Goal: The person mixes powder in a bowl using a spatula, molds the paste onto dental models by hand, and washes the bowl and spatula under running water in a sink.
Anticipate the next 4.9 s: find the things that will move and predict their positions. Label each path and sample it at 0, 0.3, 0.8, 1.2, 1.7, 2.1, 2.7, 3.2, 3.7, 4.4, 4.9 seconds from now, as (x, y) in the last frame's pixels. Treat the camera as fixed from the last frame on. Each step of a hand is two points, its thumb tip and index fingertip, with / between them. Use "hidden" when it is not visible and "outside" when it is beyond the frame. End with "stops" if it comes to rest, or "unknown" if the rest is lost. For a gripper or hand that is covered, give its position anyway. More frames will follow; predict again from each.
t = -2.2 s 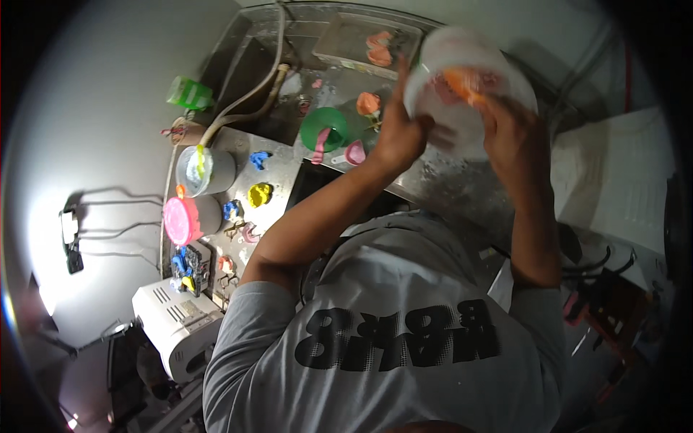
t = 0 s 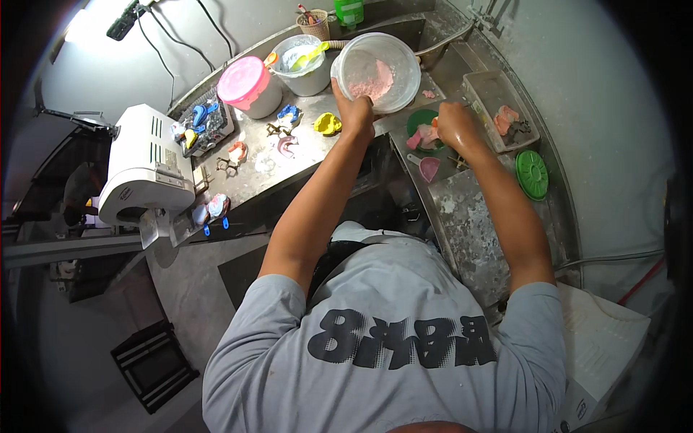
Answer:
clear plastic powder tub: (376, 74) (381, 76) (456, 86) (413, 76) (388, 73) (403, 76) (510, 224) (492, 229) stops
orange scoop: (434, 128) (462, 115) (443, 102) (459, 91) (449, 131) (455, 136) (504, 232) (509, 240) stops
green mixing bowl: (424, 130) (424, 130) (424, 130) (424, 130) (424, 130) (424, 130) (424, 130) (424, 130) (431, 131) (454, 49) (457, 53)
pink spatula: (416, 139) (416, 139) (416, 139) (416, 139) (416, 139) (416, 139) (416, 139) (416, 139) (416, 146) (449, 51) (459, 52)
left hand: (368, 98)/(344, 69) (372, 100)/(343, 68) (432, 114)/(410, 66) (398, 98)/(369, 61) (376, 98)/(344, 67) (391, 100)/(361, 65) (490, 219)/(495, 205) (446, 198)/(444, 192) (413, 126)/(410, 122) (446, 52)/(445, 48) (449, 41)/(451, 51)
right hand: (440, 119)/(446, 118) (475, 110)/(482, 116) (455, 103)/(458, 106) (483, 100)/(477, 100) (458, 127)/(460, 132) (473, 134)/(472, 139) (523, 227)/(529, 230) (527, 143)/(540, 149) (487, 31)/(502, 20) (444, 59)/(450, 53) (470, 61)/(471, 61)

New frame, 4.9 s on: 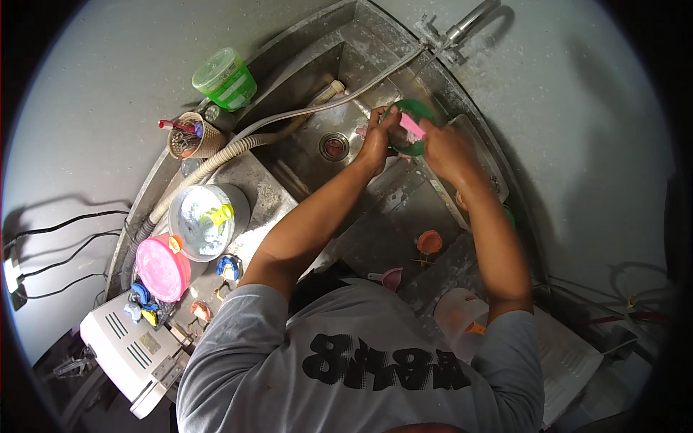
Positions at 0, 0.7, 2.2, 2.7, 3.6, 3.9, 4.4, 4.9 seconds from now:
green mixing bowl: (409, 127) (408, 93) (391, 120) (397, 112) (398, 130) (393, 123) (363, 142) (330, 167)
pink spatula: (413, 127) (413, 92) (392, 122) (402, 113) (400, 128) (398, 120) (359, 152) (345, 179)
left hand: (394, 102)/(394, 106) (390, 67)/(401, 75) (373, 89)/(387, 98) (376, 85)/(391, 94) (377, 94)/(387, 104) (374, 96)/(384, 100) (336, 118)/(355, 121) (320, 147)/(336, 146)
right hand: (428, 134)/(427, 127) (424, 97)/(428, 93) (402, 125)/(406, 119) (404, 117)/(410, 112) (411, 125)/(412, 123) (407, 122)/(408, 123) (373, 140)/(383, 138) (355, 175)/(370, 170)

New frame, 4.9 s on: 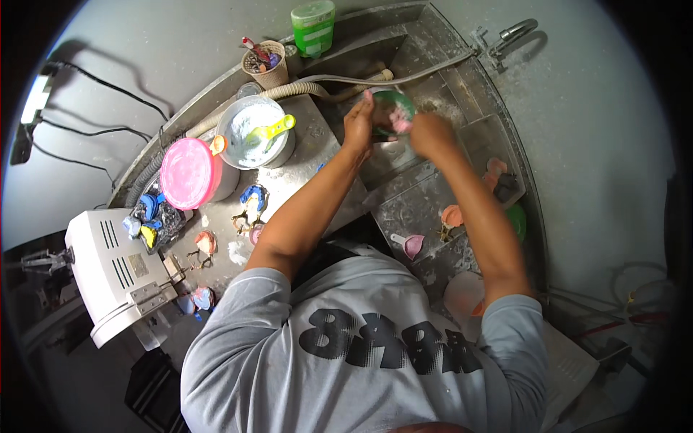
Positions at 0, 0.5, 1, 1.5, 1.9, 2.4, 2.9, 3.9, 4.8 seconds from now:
green mixing bowl: (390, 114) (396, 160) (356, 200) (310, 243) (276, 252) (226, 261) (222, 271) (191, 263) (200, 273)
pink spatula: (402, 124) (404, 154) (367, 196) (327, 242) (294, 251) (234, 247) (220, 251) (201, 248) (208, 254)
left hand: (382, 99)/(392, 105) (376, 132)/(384, 128) (323, 176)/(346, 174) (292, 241)/(307, 225) (260, 256)/(269, 231) (203, 262)/(214, 241) (176, 259)/(194, 240) (172, 275)/(175, 248) (172, 279)/(177, 252)
right hand: (405, 131)/(417, 132) (399, 158)/(410, 154) (367, 203)/(382, 195) (331, 243)/(349, 230) (298, 246)/(317, 234) (236, 251)/(254, 236) (221, 251)/(232, 239) (200, 253)/(215, 237) (201, 261)/(218, 246)

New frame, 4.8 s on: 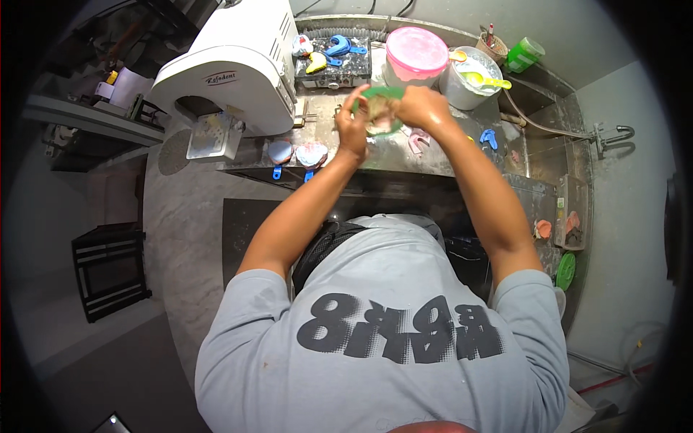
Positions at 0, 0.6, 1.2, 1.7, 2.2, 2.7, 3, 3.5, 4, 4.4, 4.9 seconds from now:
green mixing bowl: (379, 110) (375, 118) (375, 110) (372, 100) (361, 96) (366, 88) (367, 81) (371, 92) (369, 111) (375, 116) (376, 99)
pink spatula: (390, 108) (380, 113) (370, 118) (366, 114) (379, 99) (371, 85) (376, 69) (387, 104) (368, 117) (391, 110) (378, 108)
left hand: (357, 88)/(365, 82) (352, 93)/(362, 88) (345, 81)/(365, 84) (341, 80)/(354, 74) (346, 76)/(359, 76) (354, 71)/(358, 62) (344, 56)/(356, 47) (363, 71)/(366, 61) (350, 89)/(357, 82) (352, 91)/(365, 91) (333, 88)/(352, 82)
right hand: (382, 106)/(399, 112) (375, 122)/(388, 118) (382, 104)/(402, 109) (376, 100)/(394, 103) (379, 95)/(402, 106) (392, 80)/(397, 80) (382, 76)/(402, 77) (381, 87)/(388, 109) (379, 112)/(389, 118) (394, 114)/(405, 118) (383, 102)/(399, 122)

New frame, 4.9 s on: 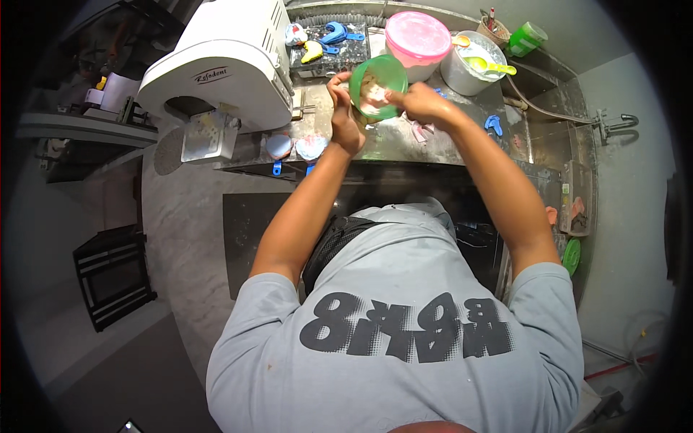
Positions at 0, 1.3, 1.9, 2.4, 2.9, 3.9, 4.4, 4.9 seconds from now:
green mixing bowl: (379, 88) (383, 86) (372, 90) (386, 91) (372, 92) (390, 98) (389, 93) (408, 96)
pink spatula: (380, 96) (394, 86) (390, 128) (385, 126) (384, 137) (395, 104) (380, 123) (391, 131)
left hand: (333, 78)/(352, 71) (354, 69)/(367, 55) (334, 73)/(361, 61) (359, 84)/(367, 62) (348, 85)/(353, 63) (353, 86)/(363, 74) (353, 86)/(356, 69) (362, 79)/(377, 70)
right hand: (385, 90)/(403, 110) (396, 104)/(393, 94) (398, 146)/(391, 123) (399, 127)/(393, 134) (403, 167)/(390, 134) (404, 138)/(393, 117) (393, 155)/(386, 121) (399, 141)/(387, 145)

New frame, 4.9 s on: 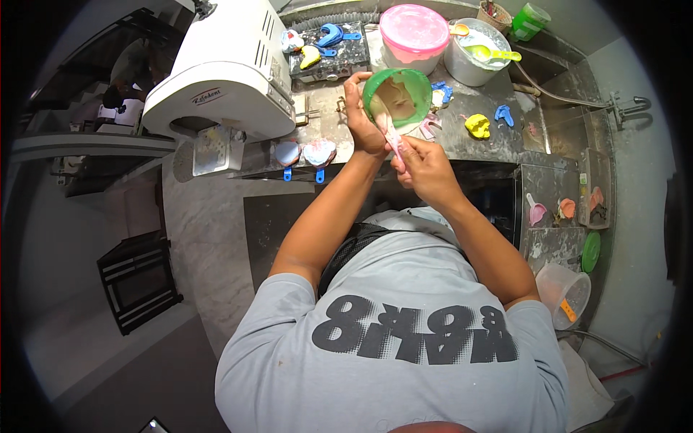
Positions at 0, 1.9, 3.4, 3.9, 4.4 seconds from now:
green mixing bowl: (397, 100) (540, 206) stops
pink spatula: (391, 133) (577, 195) (566, 187) (580, 166) (615, 182)
blue dental model on metal articulator: (440, 95) (440, 95) (438, 95) (569, 133) (611, 150)
pink dental model: (430, 127) (423, 131) (412, 129) stops
left hand: (354, 84)/(370, 71) (403, 136)/(400, 128) (418, 100)/(420, 109) (532, 98)/(529, 115) (581, 98)/(575, 112)
right hand: (399, 143)/(389, 148) (584, 210)/(571, 205) (576, 197)/(560, 193) (580, 179)/(577, 166) (608, 191)/(609, 180)

